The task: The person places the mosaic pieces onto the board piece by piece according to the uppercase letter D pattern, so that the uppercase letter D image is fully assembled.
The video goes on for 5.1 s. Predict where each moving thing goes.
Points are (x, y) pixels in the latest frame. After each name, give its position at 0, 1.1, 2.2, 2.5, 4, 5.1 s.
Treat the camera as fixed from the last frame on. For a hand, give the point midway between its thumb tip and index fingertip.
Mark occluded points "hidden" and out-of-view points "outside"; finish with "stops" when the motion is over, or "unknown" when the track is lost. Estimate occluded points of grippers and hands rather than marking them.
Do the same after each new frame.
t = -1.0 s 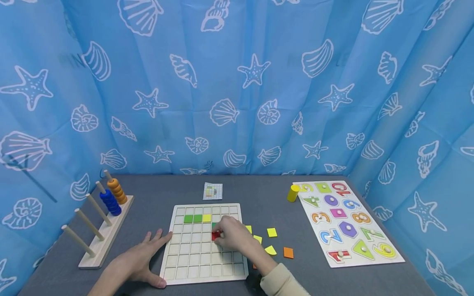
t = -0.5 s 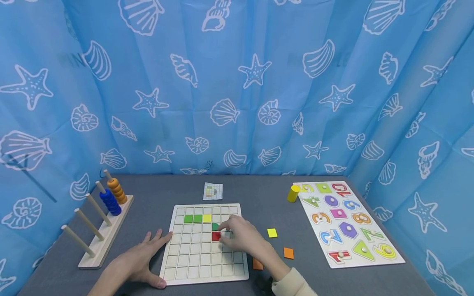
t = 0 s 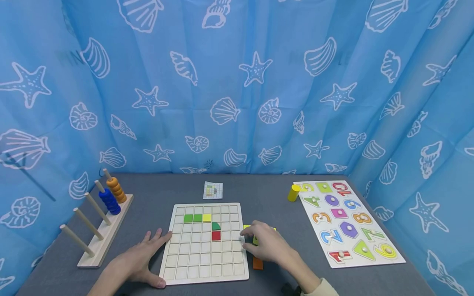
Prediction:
green quarter-circle tile: hidden (254, 249) (251, 251) (251, 251) (215, 245) (215, 245)
right hand: (246, 243) (258, 253) (250, 256) (251, 256) (219, 250) (219, 249)

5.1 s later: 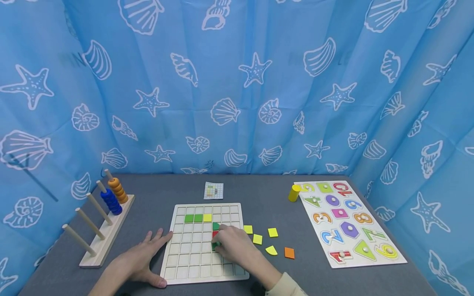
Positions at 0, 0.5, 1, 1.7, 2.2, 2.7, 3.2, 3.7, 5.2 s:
yellow quarter-circle tile: (272, 251) (272, 251) (271, 250) (271, 249) (271, 251) (270, 251) (268, 249) (256, 248) (204, 257)
right hand: (219, 249) (220, 249) (244, 250) (272, 252) (272, 254) (271, 255) (269, 254) (256, 254) (208, 260)

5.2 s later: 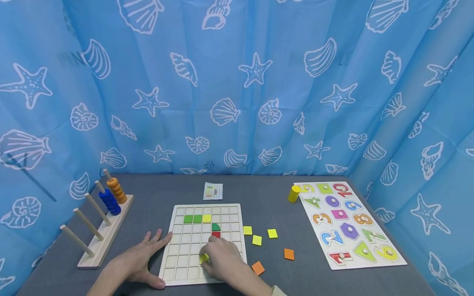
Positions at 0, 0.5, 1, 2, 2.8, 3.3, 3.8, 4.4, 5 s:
orange square tile: (258, 268) (258, 268) (258, 268) (257, 268) (256, 269) (255, 269) (250, 266) (225, 266) (201, 262)
right hand: (207, 261) (207, 261) (213, 256) (259, 272) (256, 275) (254, 274) (248, 271) (224, 271) (201, 267)

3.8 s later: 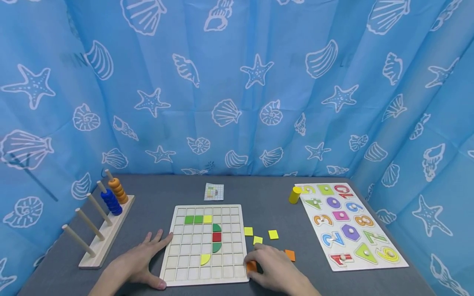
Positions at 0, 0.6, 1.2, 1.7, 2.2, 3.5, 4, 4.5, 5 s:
orange square tile: (251, 266) (226, 266) (202, 262) (193, 261) stops
right hand: (249, 272) (225, 272) (202, 267) (196, 265) (202, 263) (235, 248) (267, 248) (284, 254) (288, 258)

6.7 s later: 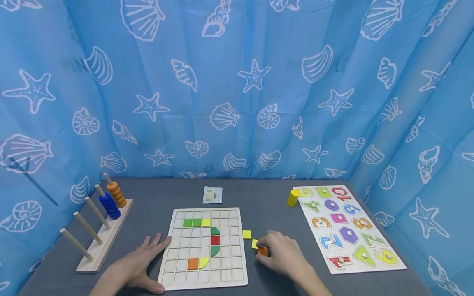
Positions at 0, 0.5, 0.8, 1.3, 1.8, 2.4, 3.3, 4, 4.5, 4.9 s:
orange square tile: (263, 251) (239, 248) (220, 252) (191, 261) (184, 262) stops
right hand: (260, 255) (236, 251) (218, 255) (189, 265) (183, 266) (185, 266) (217, 241) (247, 236) stops

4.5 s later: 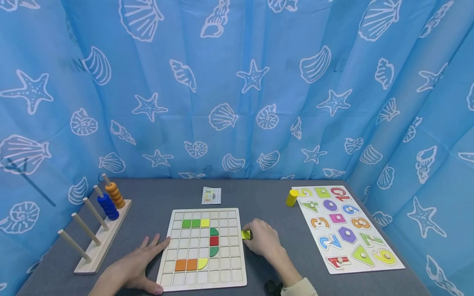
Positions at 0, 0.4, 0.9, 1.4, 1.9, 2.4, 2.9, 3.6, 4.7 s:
yellow square tile: (246, 234) (246, 235) (246, 235) (243, 233) (227, 234) (204, 240) (186, 251) (184, 253) (181, 253)
right hand: (248, 237) (248, 236) (248, 236) (244, 235) (228, 237) (205, 243) (187, 254) (192, 253) (187, 254)

